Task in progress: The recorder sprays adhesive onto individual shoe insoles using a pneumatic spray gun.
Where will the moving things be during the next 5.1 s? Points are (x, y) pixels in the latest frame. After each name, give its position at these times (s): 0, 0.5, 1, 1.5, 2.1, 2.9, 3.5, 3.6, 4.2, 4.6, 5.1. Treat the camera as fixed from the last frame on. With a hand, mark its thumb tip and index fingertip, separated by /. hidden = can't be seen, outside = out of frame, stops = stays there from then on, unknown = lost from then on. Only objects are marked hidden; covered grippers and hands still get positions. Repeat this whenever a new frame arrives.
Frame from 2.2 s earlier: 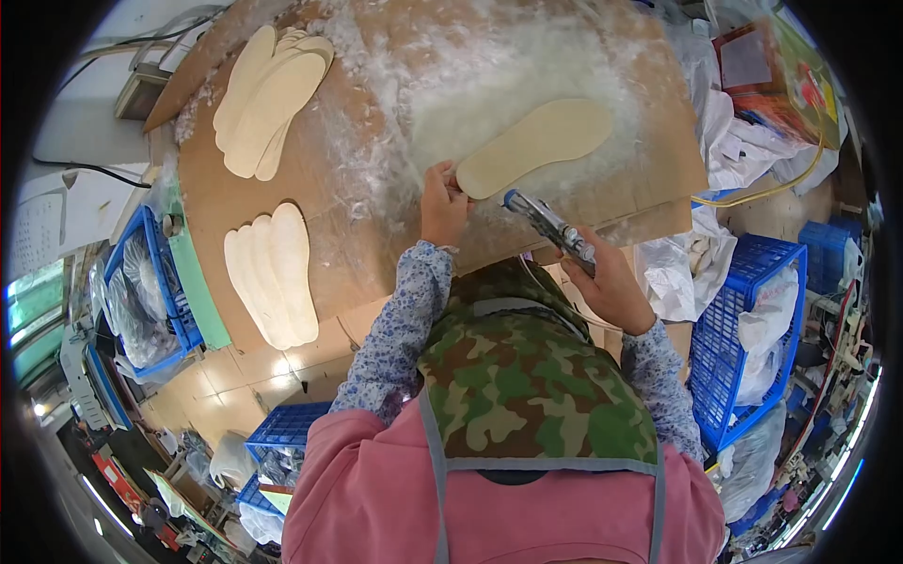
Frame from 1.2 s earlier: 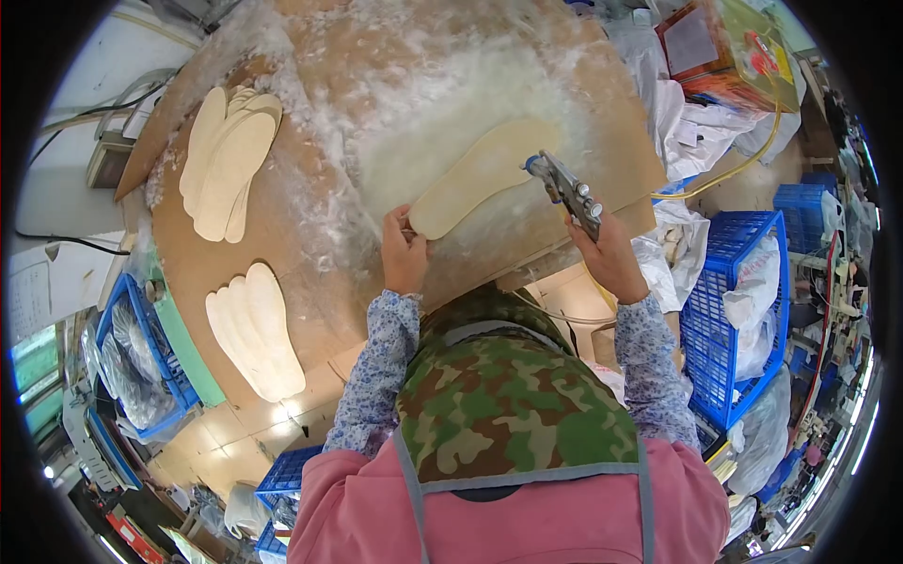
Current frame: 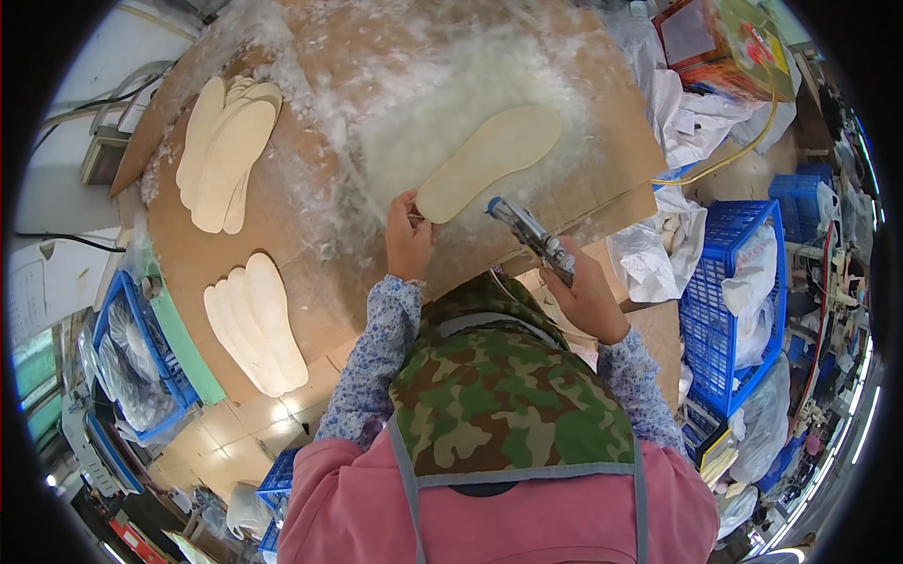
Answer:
metal spray gun with blue nozzle: (535, 237) (596, 189) (596, 190) (513, 181) (567, 217) (589, 222) (580, 228) (540, 238) (530, 223) (569, 197) (605, 186)
cream shoe insole: (487, 158) (488, 156) (357, 203) (292, 309) stops
cream shoe insole: (233, 159) (233, 159) (233, 159) (233, 159) (233, 159) (239, 155) (489, 158) stops
left hand: (428, 215)/(416, 193) (422, 214)/(416, 193) (319, 291)/(278, 263) (302, 369)/(277, 367) (223, 206)/(203, 204) (215, 204)/(203, 197) (423, 205)/(408, 182) (426, 215)/(409, 190) stops
right hand: (546, 269)/(549, 247) (591, 224)/(597, 204) (598, 237)/(589, 215) (528, 227)/(519, 205) (562, 261)/(563, 242) (591, 262)/(594, 239) (582, 268)/(583, 249) (553, 274)/(553, 248) (547, 255)/(544, 229) (576, 232)/(576, 211) (602, 221)/(609, 205)

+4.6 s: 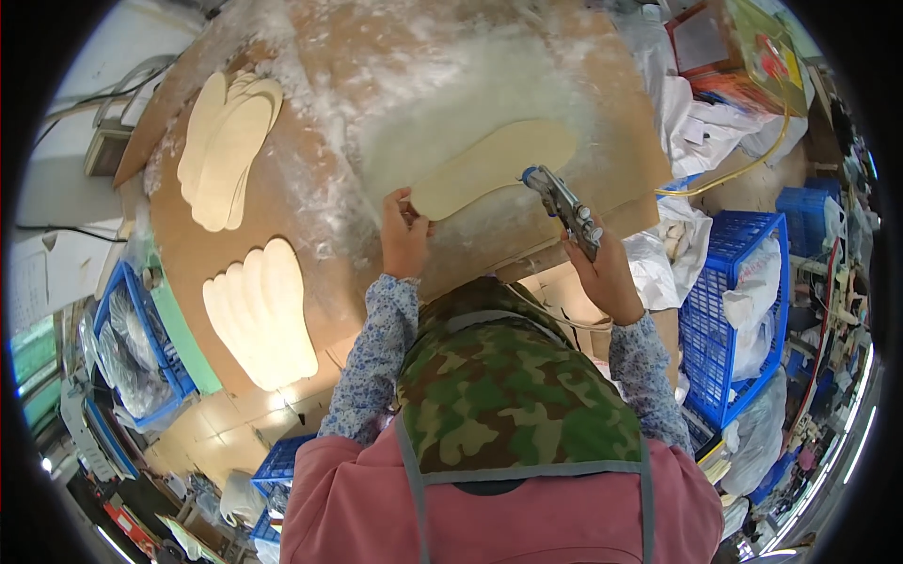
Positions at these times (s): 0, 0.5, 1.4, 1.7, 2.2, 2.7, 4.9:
metal spray gun with blue nozzle: (566, 207) (604, 197) (532, 252) (594, 216) (551, 242) (545, 250) (589, 229)
cream shoe insole: (491, 164) (492, 166) (492, 165) (492, 166) (494, 167) (492, 165) (255, 302)
cream shoe insole: (233, 158) (233, 158) (233, 158) (233, 158) (233, 158) (233, 158) (254, 138)
left hand: (424, 214)/(408, 191) (419, 215)/(407, 195) (425, 211)/(409, 192) (426, 212)/(410, 192) (419, 209)/(415, 195) (418, 210)/(412, 188) (225, 183)/(220, 164)
right hand: (571, 244)/(573, 222) (600, 233)/(607, 217) (540, 288)/(545, 263) (587, 257)/(594, 240) (555, 278)/(562, 258) (553, 292)/(555, 268) (579, 269)/(582, 252)

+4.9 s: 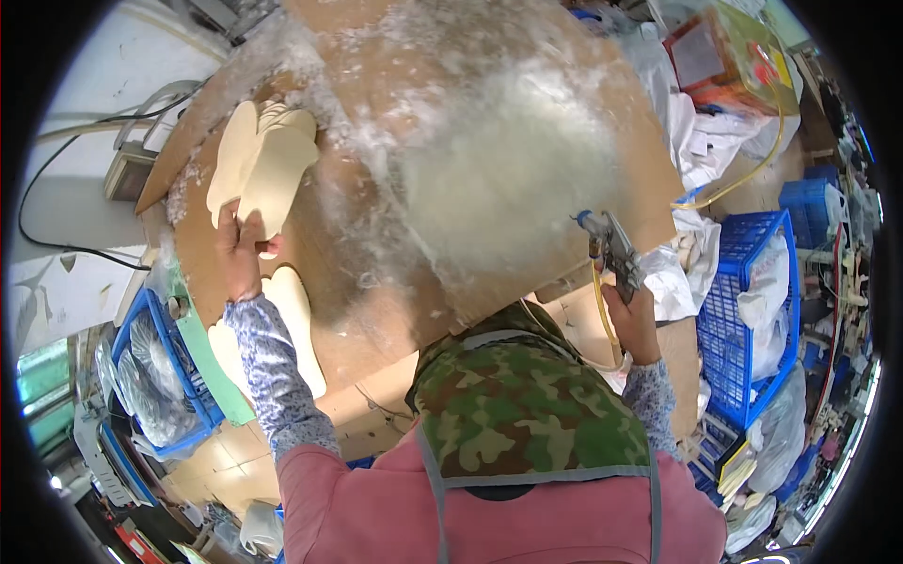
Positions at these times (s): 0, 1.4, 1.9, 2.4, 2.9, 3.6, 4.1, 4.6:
metal spray gun with blue nozzle: (611, 250) (560, 249) (594, 213) (620, 211) (580, 256) (604, 230) (614, 226) (532, 230)
cream shoe insole: (275, 180) (503, 186) (502, 183) (503, 184) (503, 184) (505, 180) (385, 245) (308, 339)
left hand: (254, 227)/(247, 208) (453, 248)/(434, 227) (452, 249)/(433, 228) (451, 251)/(435, 229) (453, 249)/(436, 228) (451, 240)/(439, 223) (358, 332)/(331, 307) (311, 388)/(288, 387)
right hand: (605, 288)/(606, 272) (575, 282)/(573, 260) (602, 247)/(602, 225) (620, 243)/(626, 229) (588, 288)/(592, 268) (605, 267)/(610, 244) (618, 272)/(614, 259) (547, 272)/(537, 249)

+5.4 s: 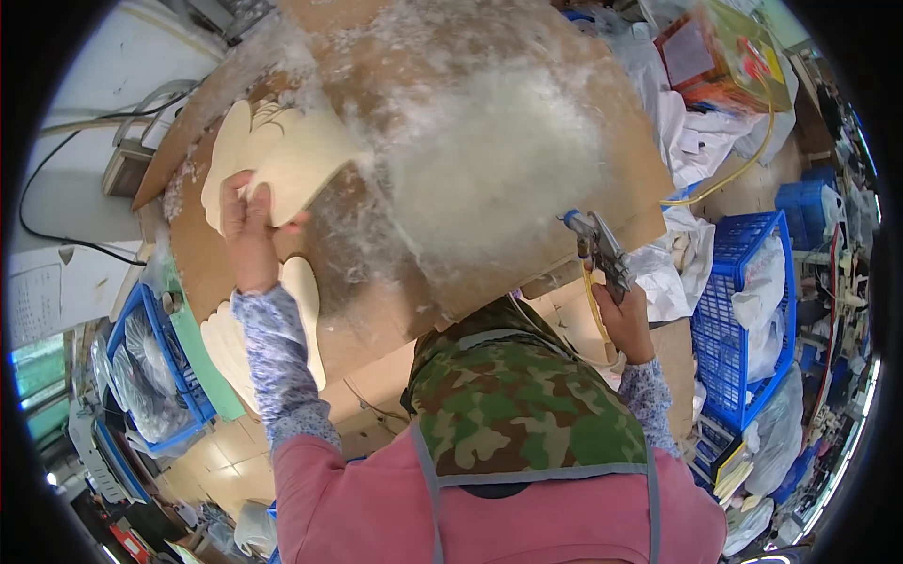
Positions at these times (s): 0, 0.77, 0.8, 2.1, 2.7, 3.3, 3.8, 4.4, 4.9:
metal spray gun with blue nozzle: (600, 250) (529, 269) (529, 268) (612, 209) (580, 235) (590, 241) (539, 278) (605, 226) (582, 223)
cream shoe insole: (301, 166) (499, 185) (499, 185) (499, 184) (500, 187) (499, 185) (502, 186) (496, 186) (319, 294)
left hand: (262, 188)/(259, 177) (441, 249)/(428, 222) (441, 249)/(429, 222) (436, 248)/(424, 222) (438, 248)/(424, 222) (438, 246)/(425, 220) (442, 244)/(430, 220) (436, 234)/(426, 212) (315, 381)/(289, 367)
right hand: (597, 288)/(603, 283) (550, 299)/(543, 271) (550, 299)/(543, 271) (611, 243)/(616, 222) (584, 268)/(588, 248) (591, 275)/(597, 257) (556, 311)/(554, 285) (604, 264)/(606, 247) (585, 261)/(582, 245)

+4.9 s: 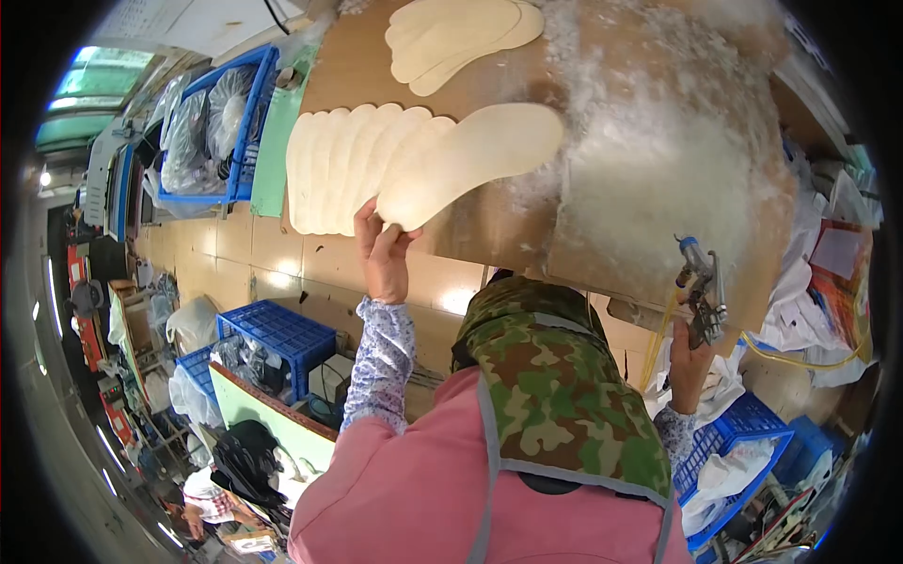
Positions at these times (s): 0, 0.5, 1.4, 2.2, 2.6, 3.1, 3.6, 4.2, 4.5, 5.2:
metal spray gun with blue nozzle: (703, 289) (673, 265) (694, 320) (644, 309) (655, 305) (681, 301) (713, 305) (694, 317) (664, 309) (697, 311)
cream shoe insole: (466, 158) (432, 189) stops
cream shoe insole: (454, 42) (454, 42) (539, 44) (651, 222) stops
left hand: (392, 226)/(379, 196) (386, 210)/(377, 185) (508, 39)/(519, 26) (583, 222)/(584, 185) stops
right hand: (683, 319)/(688, 305) (656, 301)/(660, 283) (670, 348)/(675, 342) (641, 341)/(654, 317) (648, 339)/(658, 316) (671, 330)/(681, 314) (696, 332)/(711, 317) (677, 344)/(692, 331) (650, 342)/(666, 324) (680, 338)/(696, 324)

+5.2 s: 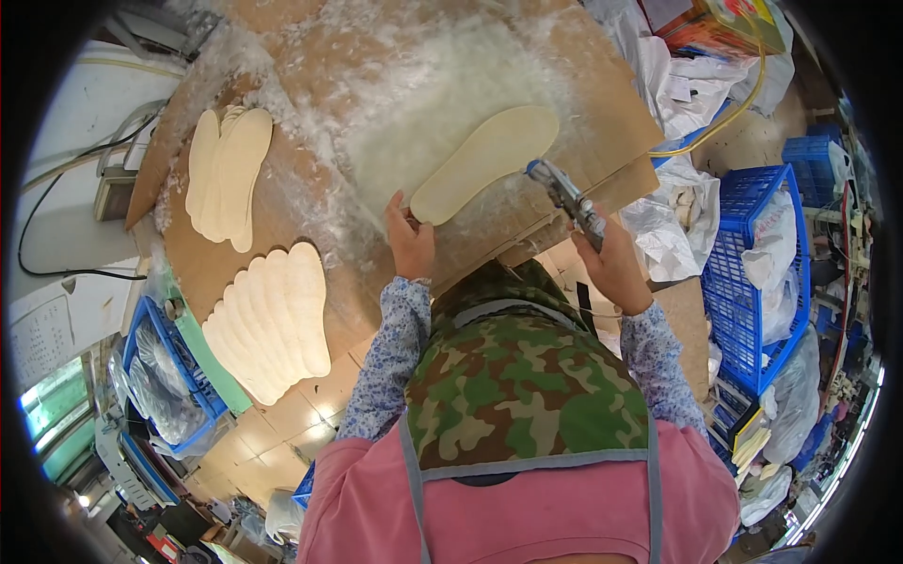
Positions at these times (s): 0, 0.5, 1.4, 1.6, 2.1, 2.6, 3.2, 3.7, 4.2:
metal spray gun with blue nozzle: (569, 199) (614, 183) (545, 168) (549, 178) (577, 200) (604, 199) (505, 233) (657, 195) (547, 217)
cream shoe insole: (483, 159) (471, 161) (319, 297) stops
cream shoe insole: (243, 172) (243, 172) (243, 172) (243, 172) (238, 168) (453, 132) (467, 145) (496, 52) (478, 152)
left hand: (424, 221)/(400, 193) (418, 216)/(411, 190) (295, 328)/(279, 318) (244, 248)/(229, 238) (224, 222)/(214, 217) (387, 171)/(367, 149) (417, 214)/(401, 197) (461, 71)/(468, 50) (416, 209)/(406, 198)
right hand: (576, 235)/(579, 210) (610, 224)/(615, 230) (555, 213)/(547, 189) (556, 224)/(551, 198) (581, 240)/(583, 230) (603, 238)/(602, 225) (529, 267)/(517, 235) (638, 235)/(637, 215) (564, 256)/(561, 227)

